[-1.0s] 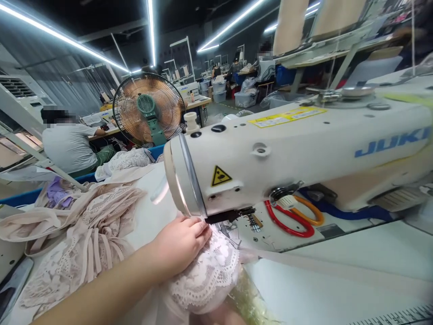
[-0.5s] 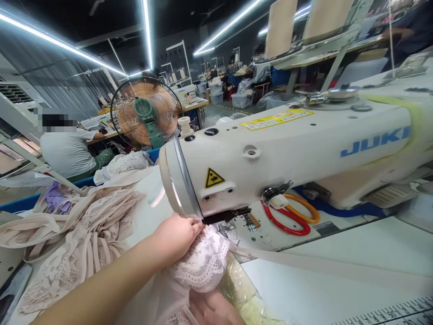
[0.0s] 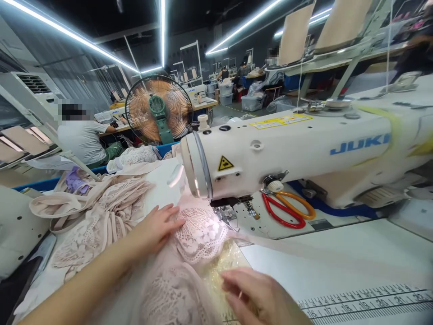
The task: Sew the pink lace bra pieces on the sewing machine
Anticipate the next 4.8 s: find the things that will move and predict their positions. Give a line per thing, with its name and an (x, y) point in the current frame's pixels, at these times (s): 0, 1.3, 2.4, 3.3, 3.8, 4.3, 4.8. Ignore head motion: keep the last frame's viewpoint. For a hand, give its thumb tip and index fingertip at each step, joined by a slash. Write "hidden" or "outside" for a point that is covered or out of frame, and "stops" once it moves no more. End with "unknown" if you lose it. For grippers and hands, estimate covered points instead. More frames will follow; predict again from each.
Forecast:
pink lace bra: (189, 257) (184, 250) (179, 253) (174, 263) (194, 258) (202, 260) (203, 260)
pale pink elastic tape: (277, 246) hidden (237, 229) (239, 243) (253, 243) stops
left hand: (166, 230)/(184, 222) (231, 296)/(233, 262) (205, 225)/(216, 226) (192, 247)/(189, 254) (197, 231)/(198, 230) (203, 233)/(206, 229) (203, 239)/(207, 233)
right hand: (237, 281)/(226, 282) (238, 258)/(244, 271) (228, 242)/(223, 236) (237, 271)/(226, 255) (225, 262)/(232, 283) (234, 256)/(226, 258) (235, 253)/(229, 258)

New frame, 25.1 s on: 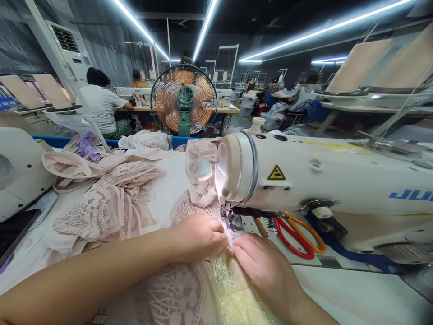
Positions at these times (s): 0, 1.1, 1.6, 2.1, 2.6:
pink lace bra: (188, 257) (180, 248) (183, 244) (191, 254) (201, 264)
pale pink elastic tape: hidden (245, 240) (243, 243) (260, 256) (260, 256)
left hand: (220, 245)/(220, 243) (214, 219)/(219, 224) (209, 243)/(210, 243) (207, 213)/(205, 217) (202, 242)/(216, 231)
right hand: (242, 251)/(236, 259) (248, 248)/(229, 236) (251, 263)/(237, 255) unknown

